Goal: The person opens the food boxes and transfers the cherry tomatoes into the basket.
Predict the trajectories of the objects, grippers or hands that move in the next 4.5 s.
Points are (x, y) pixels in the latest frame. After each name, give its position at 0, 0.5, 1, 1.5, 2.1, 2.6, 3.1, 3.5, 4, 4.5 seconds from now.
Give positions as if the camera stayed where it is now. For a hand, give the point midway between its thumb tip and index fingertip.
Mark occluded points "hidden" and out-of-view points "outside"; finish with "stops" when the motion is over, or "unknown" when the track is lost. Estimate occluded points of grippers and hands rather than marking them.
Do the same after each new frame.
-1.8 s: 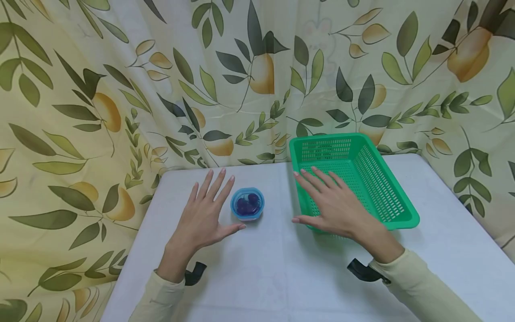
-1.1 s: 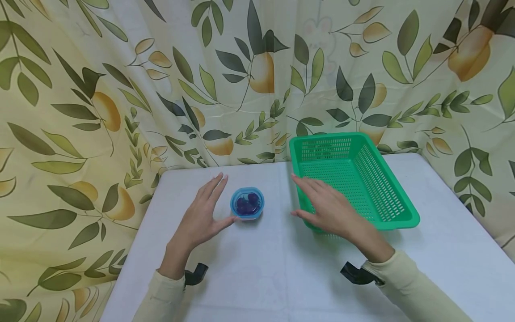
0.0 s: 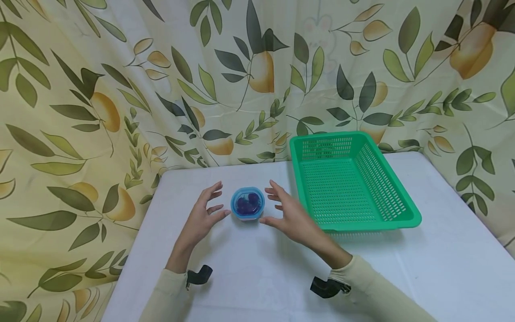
blue plastic lid: (248, 202) (248, 202) (248, 202) (246, 203) (244, 204) (242, 205) (243, 204) (241, 205) (240, 202) (237, 196)
left hand: (236, 197) (238, 200) (243, 202) (246, 206) (245, 208) (246, 207) (245, 206) (244, 208) (241, 203) (239, 197)
right hand: (273, 200) (270, 200) (268, 202) (266, 205) (263, 207) (261, 206) (262, 206) (259, 208) (259, 204) (257, 198)

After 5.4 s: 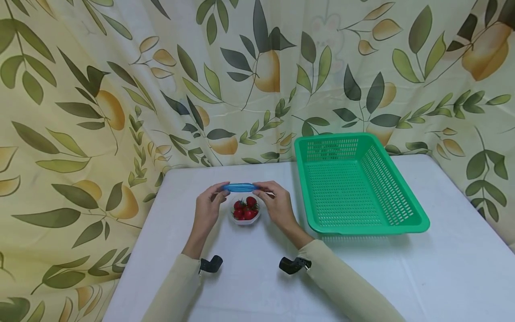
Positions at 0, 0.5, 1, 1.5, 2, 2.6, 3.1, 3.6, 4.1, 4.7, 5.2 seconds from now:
blue plastic lid: (240, 188) (240, 181) (241, 180) (241, 176) (241, 174) (243, 176) (244, 179) (244, 186) stops
left hand: (238, 188) (237, 182) (237, 176) (237, 175) (235, 170) (230, 170) (231, 172) (229, 174) (232, 181) (240, 199) (241, 206)
right hand: (263, 188) (263, 183) (264, 176) (264, 172) (267, 170) (274, 171) (276, 174) (276, 173) (262, 179) (252, 193) (252, 199)

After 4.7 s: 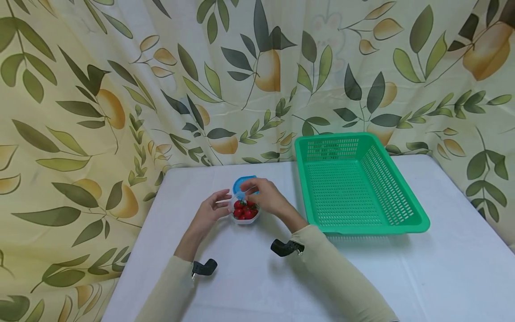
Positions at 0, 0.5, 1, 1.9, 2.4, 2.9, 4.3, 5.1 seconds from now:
red cherry tomato: (238, 206) (238, 206) (238, 206) (238, 207) (240, 204) (242, 200) (279, 194) (313, 186)
right hand: (252, 193) (252, 198) (253, 202) (246, 209) (248, 206) (251, 201) (287, 194) (322, 187)

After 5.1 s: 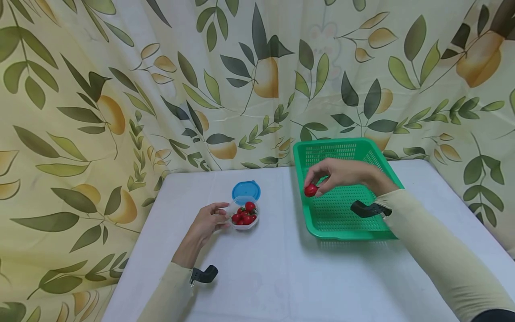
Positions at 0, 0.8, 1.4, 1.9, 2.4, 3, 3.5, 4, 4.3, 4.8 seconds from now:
red cherry tomato: (311, 191) (333, 186) (338, 212) stops
right hand: (319, 192) (342, 187) (343, 183) (323, 183) (298, 185) (275, 193) (265, 198) (258, 206) (256, 211) (255, 217)

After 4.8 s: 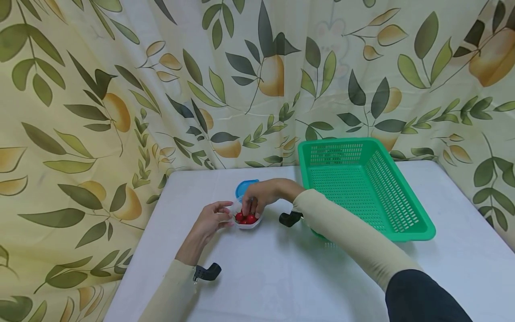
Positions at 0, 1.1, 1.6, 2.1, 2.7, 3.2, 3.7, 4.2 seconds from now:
red cherry tomato: (250, 219) (249, 220) (248, 220) (249, 219) (249, 218) (250, 216) (254, 212) (261, 207)
right hand: (259, 216) (259, 221) (258, 221) (258, 221) (258, 220) (259, 218) (262, 214) (269, 207)

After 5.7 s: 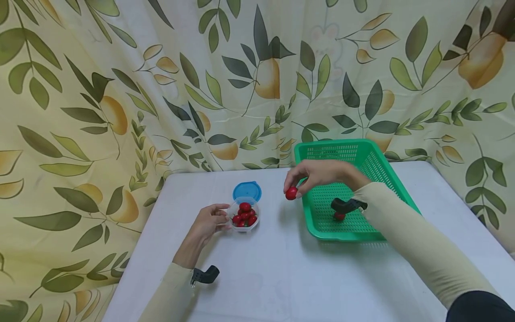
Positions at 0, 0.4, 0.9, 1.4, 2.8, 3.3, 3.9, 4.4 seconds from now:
red cherry tomato: (291, 193) (301, 189) (312, 185) (320, 182) (319, 197) (319, 197) (319, 197) hidden
right hand: (299, 194) (309, 190) (320, 186) (328, 182) (314, 184) (292, 189) (271, 199) (260, 204)

